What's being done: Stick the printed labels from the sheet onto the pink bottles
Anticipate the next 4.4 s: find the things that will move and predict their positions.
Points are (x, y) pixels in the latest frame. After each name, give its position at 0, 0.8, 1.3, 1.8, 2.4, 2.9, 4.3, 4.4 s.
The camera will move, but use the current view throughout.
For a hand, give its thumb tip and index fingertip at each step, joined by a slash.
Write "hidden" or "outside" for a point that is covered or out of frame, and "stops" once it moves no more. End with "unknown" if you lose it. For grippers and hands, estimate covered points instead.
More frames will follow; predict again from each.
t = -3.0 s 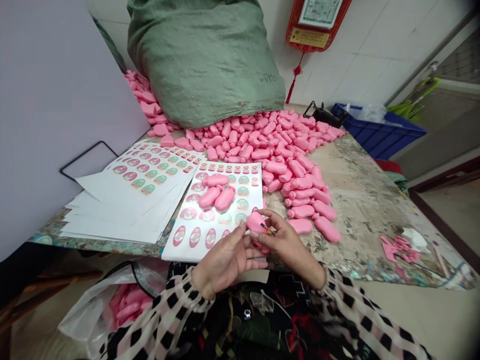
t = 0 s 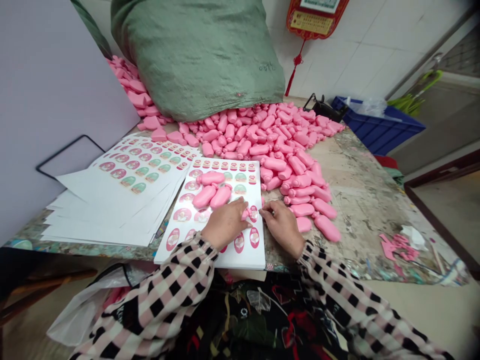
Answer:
pink plastic bottle: (244, 215) (245, 218) (245, 219) (245, 219) (244, 219) (231, 230) (233, 251) (239, 252)
oval pink printed label: (253, 214) (253, 214) (253, 214) (253, 215) (253, 215) (261, 214) (234, 245) (240, 244)
small metal tweezers: (262, 209) (262, 207) (264, 209) (263, 210) (265, 212) (272, 211) (268, 223) (270, 226)
left hand: (250, 224)/(251, 208) (248, 228)/(251, 211) (249, 228)/(251, 209) (250, 230)/(251, 207) (253, 232)/(252, 205) (228, 197)/(245, 205) (242, 217)/(245, 224) (236, 213)/(250, 229)
right hand: (263, 210)/(263, 213) (263, 208)/(264, 213) (264, 210)/(264, 212) (260, 211)/(265, 215) (261, 211)/(265, 216) (269, 211)/(274, 215) (263, 227)/(266, 229) (258, 231)/(265, 222)

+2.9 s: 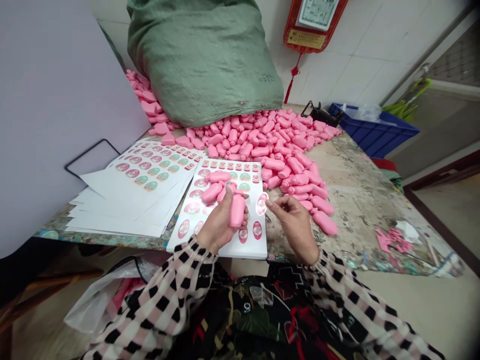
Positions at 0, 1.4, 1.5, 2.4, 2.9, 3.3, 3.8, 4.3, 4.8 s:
pink plastic bottle: (237, 211) (239, 223) (244, 224) (179, 277) (139, 309) hidden hidden hidden hidden
pink plastic bottle: (303, 220) (303, 220) (303, 220) (323, 218) (248, 246) (242, 234) (246, 234) stops
oval pink printed label: (262, 204) (239, 224) (244, 223) (184, 274) (139, 311) hidden hidden hidden hidden
small metal tweezers: (271, 203) (269, 214) (270, 216) (266, 229) (262, 239) (270, 220) (265, 224) (265, 228) (263, 221)
left hand: (233, 189)/(247, 198) (245, 206)/(248, 213) (241, 202)/(252, 218) (134, 292)/(134, 287) (251, 239)/(258, 232) (247, 235)/(245, 239) (251, 240)/(251, 224) stops
right hand: (269, 202)/(274, 207) (264, 217)/(267, 220) (260, 219)/(265, 213) (302, 228)/(294, 218) (257, 247)/(253, 236) (276, 224)/(273, 226) (268, 223)/(268, 225) (268, 227)/(267, 230) (265, 222)/(265, 225)

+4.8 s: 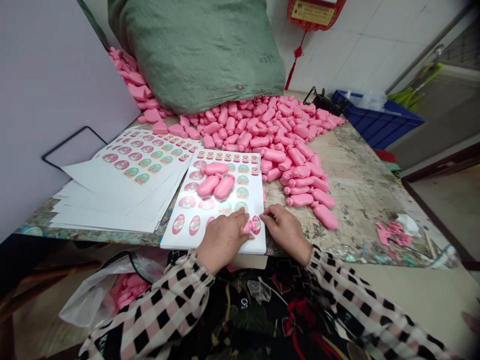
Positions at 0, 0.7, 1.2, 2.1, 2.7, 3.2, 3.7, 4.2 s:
pink plastic bottle: (246, 228) (244, 225) (241, 210) (236, 221) (241, 224) (242, 224) (242, 224) hidden
oval pink printed label: (256, 225) (256, 225) (256, 226) (242, 227) (241, 225) (242, 226) (244, 229) (244, 224)
small metal tweezers: (263, 215) (265, 222) (265, 225) (261, 225) (261, 222) (261, 223) stops
left hand: (251, 236)/(250, 218) (252, 233)/(251, 219) (242, 217)/(246, 210) (227, 198)/(246, 203) (232, 199)/(250, 203) (232, 199)/(252, 204) (244, 204)/(248, 207) unknown
right hand: (265, 216)/(265, 219) (261, 222)/(268, 225) (262, 225)/(266, 229) (250, 224)/(255, 228) (249, 222)/(253, 225) (250, 223)/(254, 226) (251, 225)/(257, 231) (254, 222)/(259, 227)

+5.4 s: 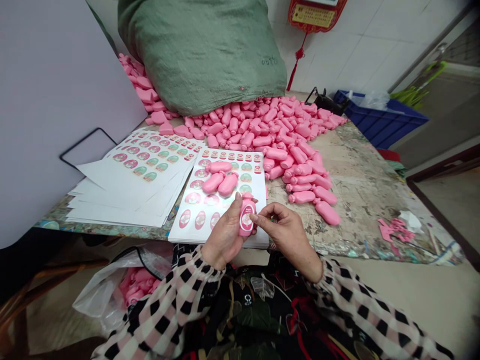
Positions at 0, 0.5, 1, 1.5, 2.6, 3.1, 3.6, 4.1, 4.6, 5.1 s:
pink plastic bottle: (247, 217) (248, 217) (248, 219) (249, 218) (248, 221) (246, 217) (251, 225) (242, 222) (247, 226) (260, 235)
oval pink printed label: (247, 219) (248, 219) (248, 221) (248, 221) (247, 221) (245, 218) (249, 226) (239, 223) (245, 227) (256, 238)
small metal tweezers: (266, 217) (267, 216) (267, 217) (264, 219) (265, 221) (270, 216) (264, 214) (261, 234) (262, 219) (271, 219)
left hand: (238, 195)/(255, 202) (243, 198)/(257, 202) (254, 204)/(259, 202) (253, 203)/(258, 202) (244, 200)/(256, 210) (237, 197)/(252, 202) (245, 205)/(255, 210) (232, 201)/(248, 208) (239, 205)/(255, 211) (244, 207)/(266, 225)
right hand: (254, 216)/(259, 221) (255, 217)/(260, 221) (256, 216)/(260, 221) (251, 225)/(259, 221) (250, 221)/(257, 225) (256, 220)/(264, 223) (256, 213)/(265, 218) (246, 242)/(258, 228) (267, 222)/(261, 219) (257, 220)/(264, 212)

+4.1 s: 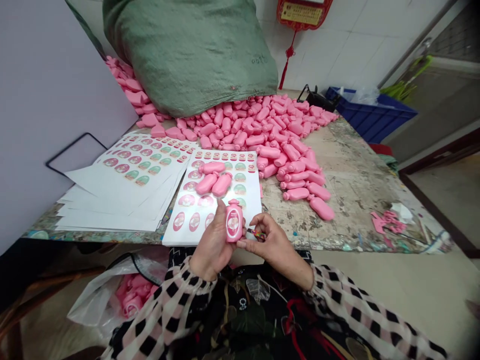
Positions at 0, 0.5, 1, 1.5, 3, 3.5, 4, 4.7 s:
pink plastic bottle: (234, 222) (240, 226) (251, 235) (260, 239) (130, 288) hidden hidden (129, 311)
pink plastic bottle: (322, 208) (322, 208) (322, 208) (322, 208) hidden hidden (325, 209) (223, 249)
oval pink printed label: (233, 223) (238, 227) (250, 237) (261, 241) hidden hidden hidden (127, 313)
small metal tweezers: (256, 233) (256, 217) (265, 217) (273, 219) hidden hidden (328, 215) (244, 236)
left hand: (225, 202)/(242, 208) (233, 205)/(249, 210) (237, 206)/(260, 223) (264, 229)/(266, 225) (130, 271)/(138, 269) unknown
right hand: (241, 242)/(253, 227) (260, 221)/(255, 218) (250, 219)/(258, 211) (261, 221)/(265, 219) unknown

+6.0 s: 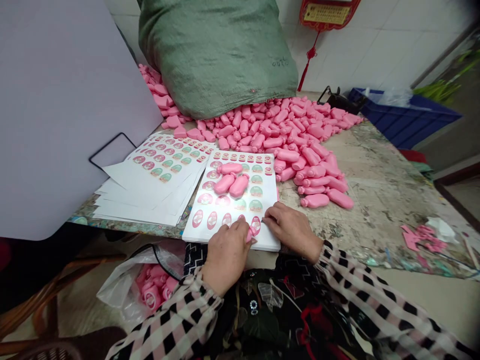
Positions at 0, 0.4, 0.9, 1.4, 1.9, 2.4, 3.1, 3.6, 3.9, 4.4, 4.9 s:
pink plastic bottle: (248, 236) (249, 236) (249, 239) (255, 253) (252, 259) hidden hidden hidden hidden hidden (254, 255)
small metal tweezers: (263, 220) (264, 220) (266, 224) (265, 223) (265, 224) (265, 230) (265, 224) (263, 214) (264, 221) stops
left hand: (250, 239)/(249, 222) (250, 239)/(249, 223) (250, 239)/(249, 228) (246, 255)/(257, 239) (245, 261)/(264, 242) (251, 261)/(266, 242) (248, 260)/(264, 242) (249, 261)/(264, 243) (248, 260)/(265, 243) (248, 260)/(264, 242) (247, 259)/(262, 236)
right hand: (266, 219)/(268, 221) (267, 218)/(269, 221) (269, 223)/(268, 223) (269, 224)/(268, 226) (270, 226)/(269, 228) (270, 232)/(267, 233) (270, 228)/(268, 229) (265, 217)/(264, 219) (269, 222)/(268, 224) (267, 224)/(266, 227) (262, 223)/(267, 226)

